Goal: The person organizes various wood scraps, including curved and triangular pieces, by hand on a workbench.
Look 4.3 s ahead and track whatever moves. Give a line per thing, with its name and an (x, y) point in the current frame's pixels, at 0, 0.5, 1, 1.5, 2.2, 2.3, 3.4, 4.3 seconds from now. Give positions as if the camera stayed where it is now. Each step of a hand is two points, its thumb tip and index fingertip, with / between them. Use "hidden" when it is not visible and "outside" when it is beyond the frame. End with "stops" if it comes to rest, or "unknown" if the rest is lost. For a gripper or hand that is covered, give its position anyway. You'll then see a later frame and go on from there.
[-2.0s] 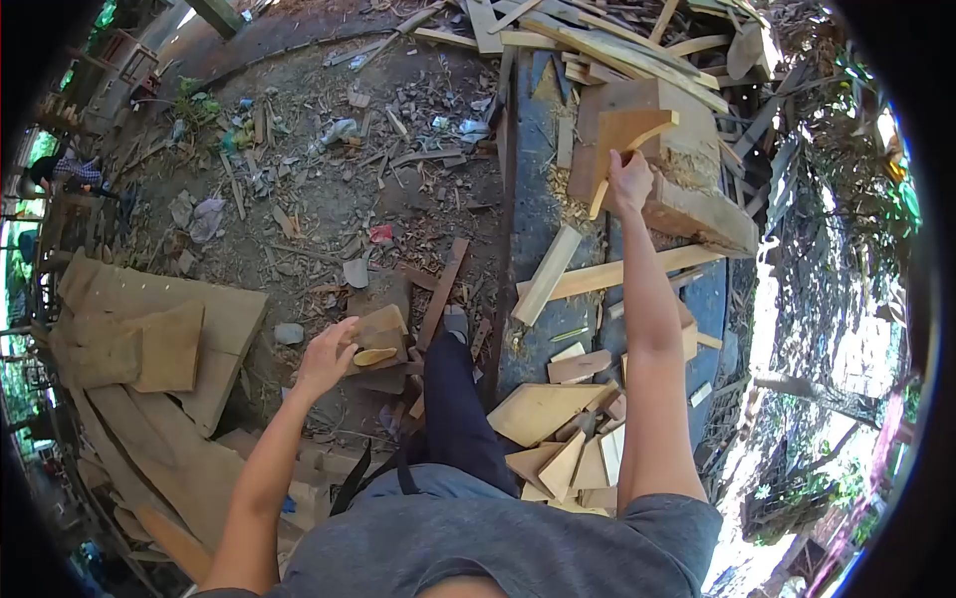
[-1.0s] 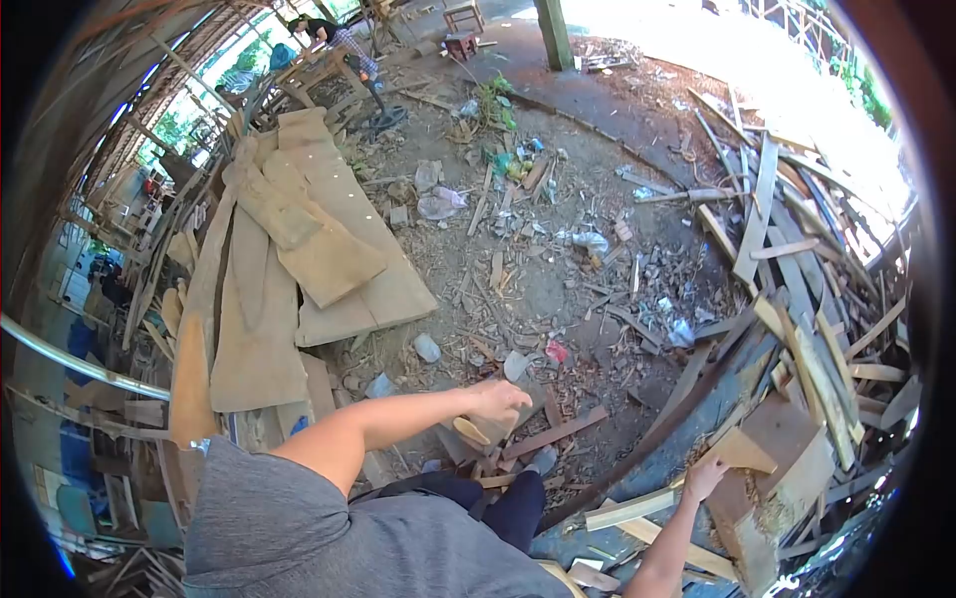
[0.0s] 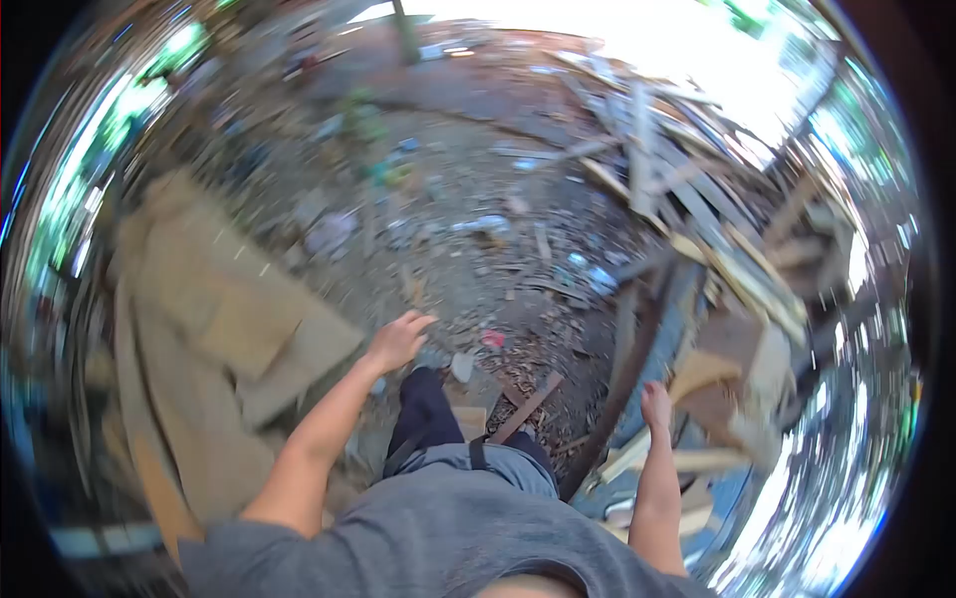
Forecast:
curved wooden bracket piece: (701, 371) (701, 371) (701, 371) (718, 362) (731, 323) (737, 293) (714, 429) (728, 424)
left hand: (423, 340)/(432, 321) (385, 232)/(395, 227) (435, 216)/(445, 214) (579, 194)/(586, 194) (701, 263)/(726, 268) (722, 289)/(746, 293) (715, 434)/(717, 434) (733, 430)/(732, 431)
right hand: (643, 392)/(645, 383) (560, 404)/(566, 403) (585, 404)/(587, 404) (726, 360)/(743, 376) (734, 328)/(746, 336) (744, 300)/(756, 308) (659, 524)/(662, 543) (690, 525)/(698, 528)

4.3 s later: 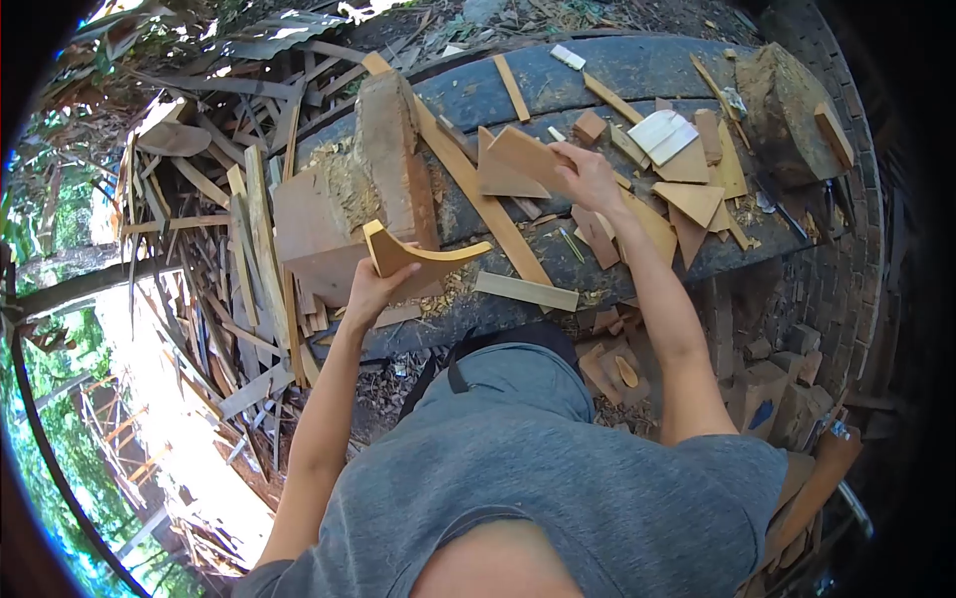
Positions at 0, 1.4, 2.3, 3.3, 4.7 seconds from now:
curved wooden bracket piece: (414, 263) (346, 350) (428, 263) (314, 255) (341, 201)
rectangular wooden board: (533, 160) (514, 207) (549, 173) stops
pointed four-sided wooden board: (651, 229) (651, 229) (651, 229) (504, 199) (395, 206)
left hand: (415, 267)/(414, 252) (330, 367)/(332, 339) (432, 260)/(430, 237) (294, 273)/(286, 251) (330, 214)/(324, 196)
right hand: (559, 168)/(553, 146) (506, 216)/(515, 188) (647, 278)/(656, 239) (537, 224)/(534, 210) (424, 229)/(425, 228)

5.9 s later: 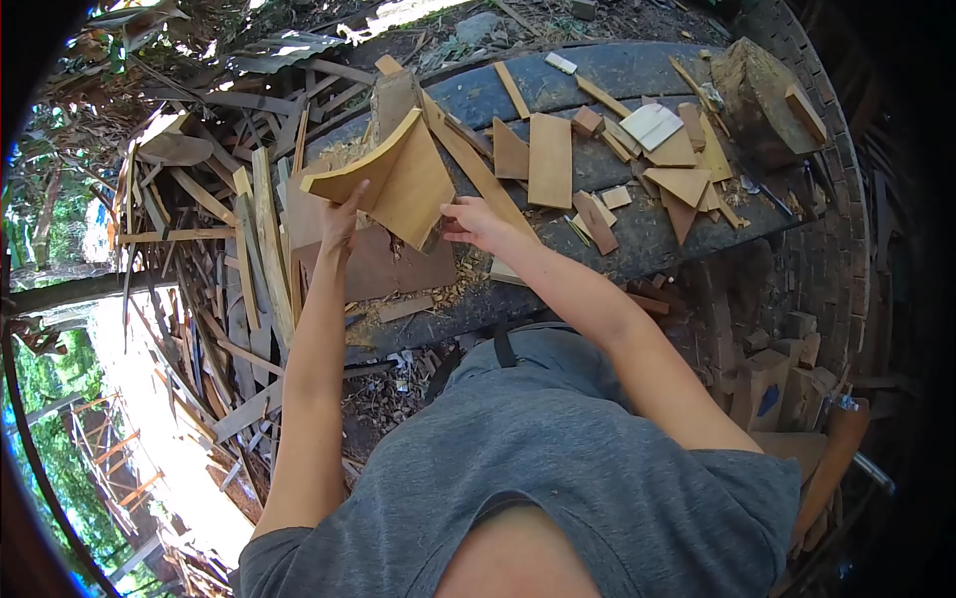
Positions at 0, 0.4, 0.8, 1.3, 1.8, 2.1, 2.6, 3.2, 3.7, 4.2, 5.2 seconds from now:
curved wooden bracket piece: (366, 170) (363, 172) (361, 173) (362, 176) (361, 178) (367, 187) (388, 180) (425, 160) (404, 169) (354, 164) (340, 169)
rectangular wooden board: (550, 160) (550, 160) (550, 160) (550, 160) (550, 160) (550, 160) (550, 160) (550, 160) (543, 161) (479, 146) (405, 169)
pointed four-sided wooden board: (414, 190) (412, 189) (413, 190) (412, 191) (411, 186) (462, 180) (601, 173) (612, 174) stops
left hand: (366, 183)/(358, 171) (364, 185)/(356, 177) (363, 188)/(354, 179) (366, 194)/(356, 183) (367, 197)/(355, 186) (372, 203)/(359, 193) (386, 197)/(372, 186) (427, 174)/(412, 169) (406, 181)/(391, 175) (354, 180)/(338, 172) (345, 191)/(338, 186)
right hand: (440, 207)/(439, 205) (440, 207)/(439, 205) (439, 208)/(439, 205) (440, 205)/(444, 202) (427, 204)/(430, 199) (489, 201)/(485, 198) (619, 188)/(616, 187) (621, 184)/(627, 175) (538, 167)/(570, 158) (491, 148)/(489, 149) (450, 156)/(446, 154)

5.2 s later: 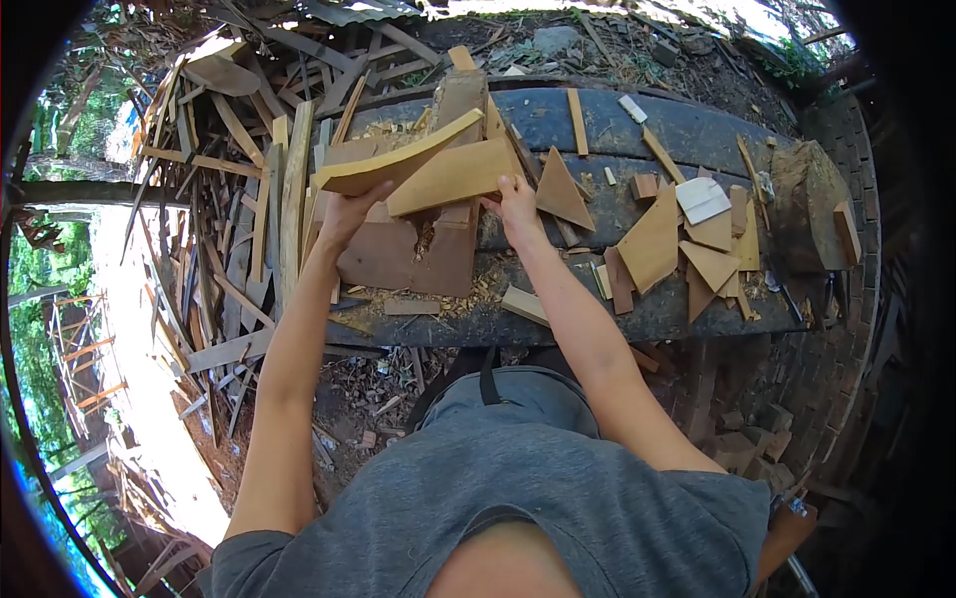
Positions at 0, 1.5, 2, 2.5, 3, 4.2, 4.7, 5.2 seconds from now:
rectangular wooden board: (453, 175) (440, 192) (441, 191) (445, 193) (444, 191) (435, 186) stops
right hand: (501, 176)/(497, 172) (490, 171)/(488, 167) (490, 170)/(492, 167) (478, 183)/(479, 182) (476, 180)/(478, 183) (484, 175)/(489, 166) (482, 174)/(485, 164) (482, 169)/(483, 161)

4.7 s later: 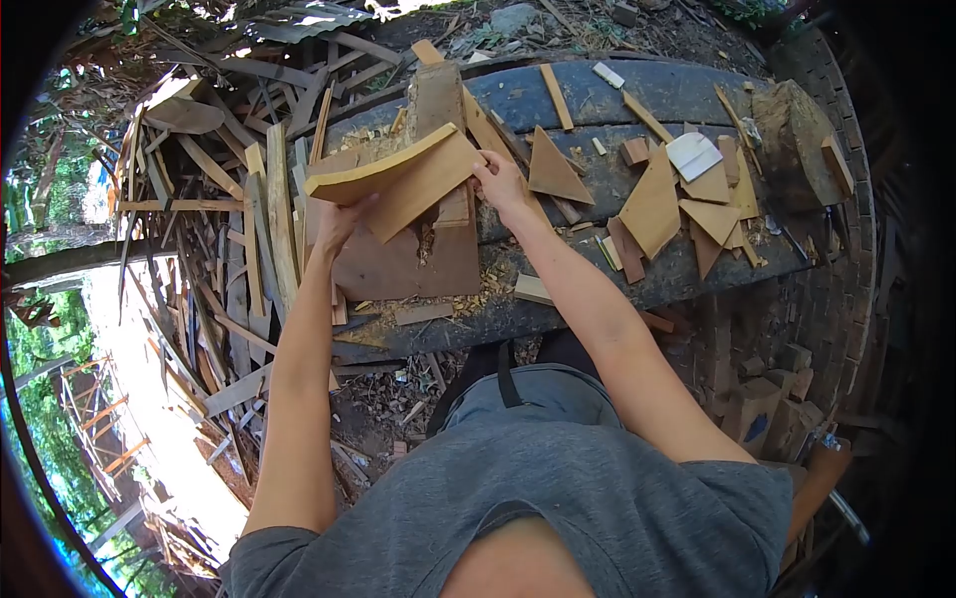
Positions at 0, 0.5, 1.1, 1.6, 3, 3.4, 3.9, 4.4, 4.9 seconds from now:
curved wooden bracket piece: (373, 173) (374, 174) (372, 172) (372, 174) (293, 209) (288, 212) (289, 208) (300, 205) (304, 203)
rectangular wooden board: (424, 187) (422, 186) (428, 184) (419, 189) (348, 222) (345, 223) (348, 218) stops
left hand: (375, 198)/(364, 183) (374, 198)/(364, 182) (374, 201)/(364, 181) (362, 207)/(348, 196) (308, 265)/(298, 261) (319, 258)/(309, 253) (324, 253)/(308, 246) (312, 259)/(298, 253) (302, 219)/(288, 205)
right hand: (473, 166)/(473, 156) (472, 161)/(471, 152) (447, 124)/(464, 124) (444, 132)/(460, 131) (326, 213)/(314, 191) (319, 211)/(312, 196) (320, 209)/(312, 192) (360, 148)/(358, 135) (394, 168)/(391, 154)

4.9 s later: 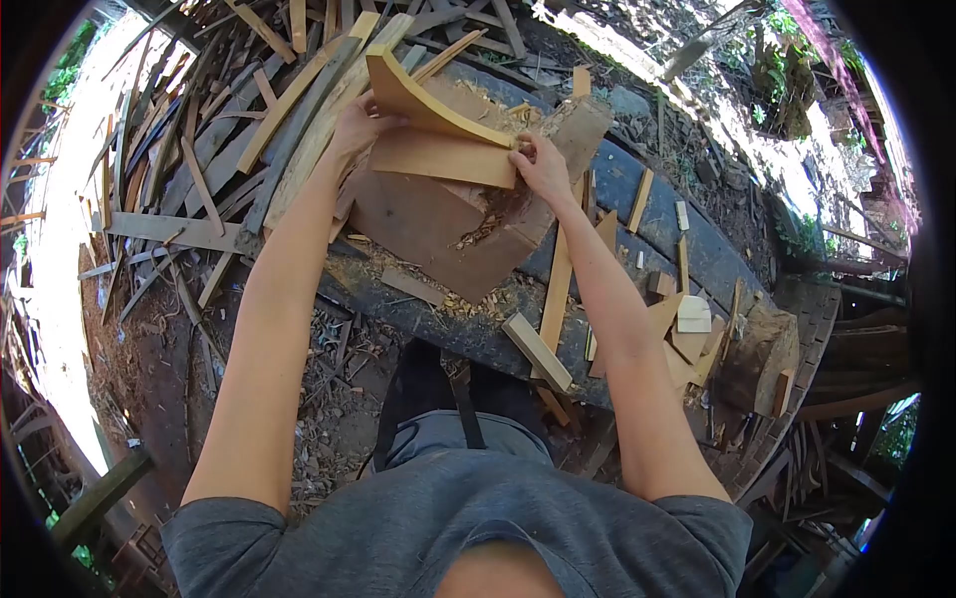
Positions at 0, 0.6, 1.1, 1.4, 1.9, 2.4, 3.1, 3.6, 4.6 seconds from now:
left hand: (406, 121)/(400, 96) (402, 123)/(400, 100) (403, 124)/(403, 103) (403, 123)/(402, 100) (404, 123)/(404, 96) (406, 126)/(400, 94) (370, 371)/(357, 351) (460, 341)/(451, 317) (340, 439)/(333, 425)
right hand: (514, 153)/(519, 139) (511, 148)/(520, 132) (512, 150)/(521, 134) (514, 148)/(519, 134) (516, 147)/(520, 134) (516, 145)/(520, 135) (525, 267)/(528, 240) (521, 285)/(531, 250) (527, 373)/(541, 346)

